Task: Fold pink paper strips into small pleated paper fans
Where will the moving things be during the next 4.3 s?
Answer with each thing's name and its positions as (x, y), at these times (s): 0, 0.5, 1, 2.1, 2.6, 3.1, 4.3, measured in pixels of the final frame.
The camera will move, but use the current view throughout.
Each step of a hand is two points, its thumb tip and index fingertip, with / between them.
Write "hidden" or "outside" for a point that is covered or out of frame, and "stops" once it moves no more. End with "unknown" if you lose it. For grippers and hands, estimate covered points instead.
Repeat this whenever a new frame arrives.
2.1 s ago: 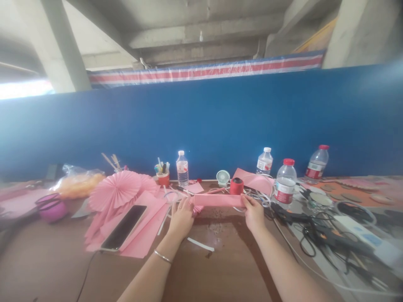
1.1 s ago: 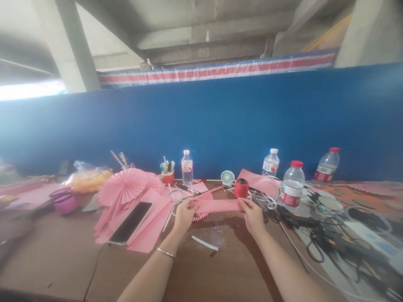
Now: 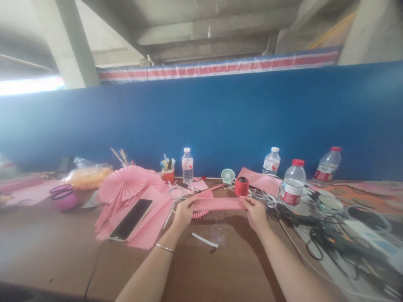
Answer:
pink paper strip: (219, 204) (229, 201) (224, 200) (246, 199) (226, 203) (226, 202) (222, 203)
left hand: (196, 204)/(200, 199) (203, 205)/(207, 199) (202, 204)/(206, 198) (203, 204)/(200, 196) (209, 211)/(208, 211) (212, 213)/(211, 212) (219, 216)/(222, 204)
right hand: (241, 199)/(241, 197) (217, 208)/(219, 215) (246, 196)/(248, 202) (233, 200)/(230, 209) (253, 193)/(251, 202) (224, 207)/(223, 210) (218, 210)/(219, 207)

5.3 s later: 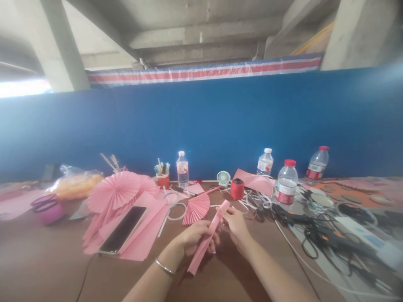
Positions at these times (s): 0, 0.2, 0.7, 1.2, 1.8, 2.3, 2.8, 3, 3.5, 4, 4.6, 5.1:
pink paper strip: (210, 234) (209, 232) (211, 228) (208, 236) (207, 240) (202, 240) (202, 240) (202, 239) (202, 242) (204, 247) (218, 222) (219, 217)
left hand: (215, 230)/(219, 232) (215, 220)/(217, 233) (215, 220)/(218, 232) (216, 223)/(220, 229) (219, 221)/(219, 236) (217, 218)/(217, 231) (216, 217)/(215, 227) (217, 217)/(214, 227) (218, 219)/(215, 232) (219, 222)/(218, 234) (218, 221)/(219, 234) (218, 218)/(218, 232)
right hand: (219, 208)/(217, 212) (219, 209)/(217, 211) (222, 206)/(219, 210) (220, 208)/(220, 214) (219, 209)/(218, 216) (220, 207)/(218, 213) (216, 211)/(218, 220) (219, 207)/(217, 217) (219, 210)/(221, 215) (214, 212)/(219, 226) (217, 213)/(224, 222) (217, 211)/(222, 221)

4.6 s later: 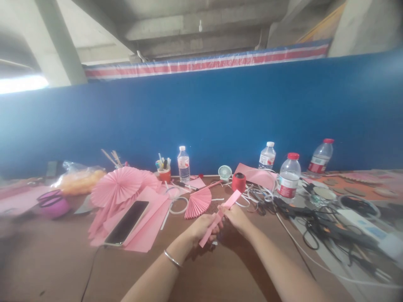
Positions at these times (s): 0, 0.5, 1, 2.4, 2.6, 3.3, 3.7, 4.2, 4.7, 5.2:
pink paper strip: (220, 216) (221, 211) (249, 197) (230, 207) (227, 204) (241, 200) (215, 206) (213, 215) (214, 223) (216, 209)
right hand: (218, 207)/(226, 216) (219, 205)/(223, 214) (240, 192)/(241, 200) (223, 203)/(225, 213) (258, 189)/(250, 198) (234, 196)/(238, 208) (217, 206)/(216, 208) (214, 211)/(215, 217) (223, 201)/(225, 208) (213, 210)/(216, 215)

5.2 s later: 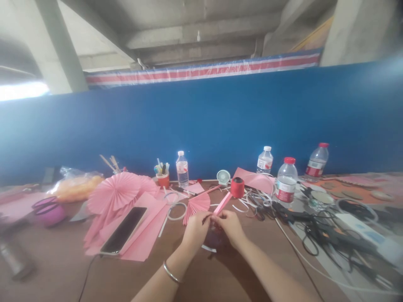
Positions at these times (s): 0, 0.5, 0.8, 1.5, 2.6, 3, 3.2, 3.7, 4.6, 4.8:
pink paper strip: (215, 214) (215, 215) (214, 216) (215, 217) (212, 217) (237, 202) (222, 225) (213, 219) (209, 218) (208, 218)
left hand: (210, 217)/(216, 217) (214, 219)/(218, 213) (215, 219)/(218, 215) (214, 213)/(215, 224) (214, 216)/(215, 228) (212, 219)/(211, 230) (209, 212)/(210, 218) (212, 217)/(211, 216) (210, 214)/(209, 219) (209, 213)/(208, 218)
right hand: (212, 215)/(215, 221) (214, 212)/(214, 221) (214, 213)/(216, 213) (216, 211)/(217, 216) (219, 209)/(220, 215) (240, 196)/(240, 205) (216, 212)/(220, 219) (214, 217)/(212, 223) (213, 221)/(212, 227) (212, 221)/(208, 225)

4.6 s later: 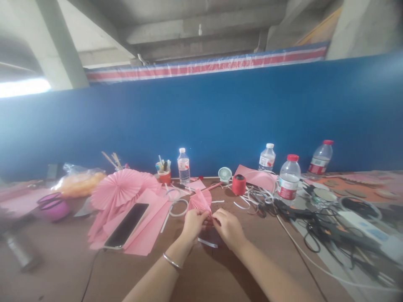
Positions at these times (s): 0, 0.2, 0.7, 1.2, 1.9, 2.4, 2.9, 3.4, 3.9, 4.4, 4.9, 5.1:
pink paper strip: (210, 215) (209, 215) (210, 216) (209, 216) (209, 215) (209, 214) (209, 216) (211, 217) (210, 226) (215, 227) (211, 220) (212, 220)
left hand: (211, 210)/(210, 216) (210, 209)/(209, 215) (211, 209)/(209, 215) (210, 210)/(209, 216) (206, 207)/(206, 211) (206, 207)/(206, 211) (202, 204)/(202, 206) (204, 205)/(204, 204) (211, 210)/(207, 210) (214, 211)/(212, 211) (219, 215)/(218, 214) (220, 216)/(219, 216)
right hand: (214, 217)/(213, 224) (213, 218)/(209, 222) (213, 216)/(210, 220) (209, 217)/(212, 220) (210, 219)/(211, 223) (210, 217)/(211, 224) (209, 218)/(210, 225) (211, 218)/(211, 226) (209, 216)/(209, 222) (210, 215)/(213, 224) (217, 207)/(217, 208) (220, 206)/(220, 208)

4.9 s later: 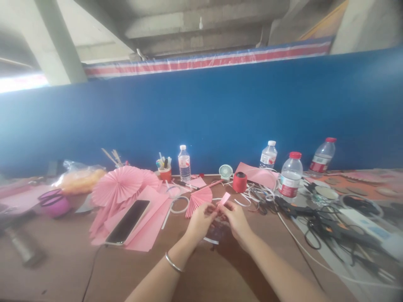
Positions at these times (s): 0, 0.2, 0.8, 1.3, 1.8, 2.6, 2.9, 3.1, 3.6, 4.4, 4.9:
pink paper strip: (212, 216) (213, 217) (214, 219) (211, 215) (211, 219) (210, 219) (210, 219) (210, 220) (207, 225) (221, 208) (229, 200)
right hand: (218, 204)/(218, 205) (221, 203)/(221, 205) (223, 203)/(226, 209) (218, 207)/(217, 209) (221, 204)/(219, 204) (217, 206)/(214, 206) (217, 206)/(218, 212) (221, 204)/(222, 210) (215, 208)/(220, 221) (218, 206)/(223, 219) (226, 200)/(228, 213)

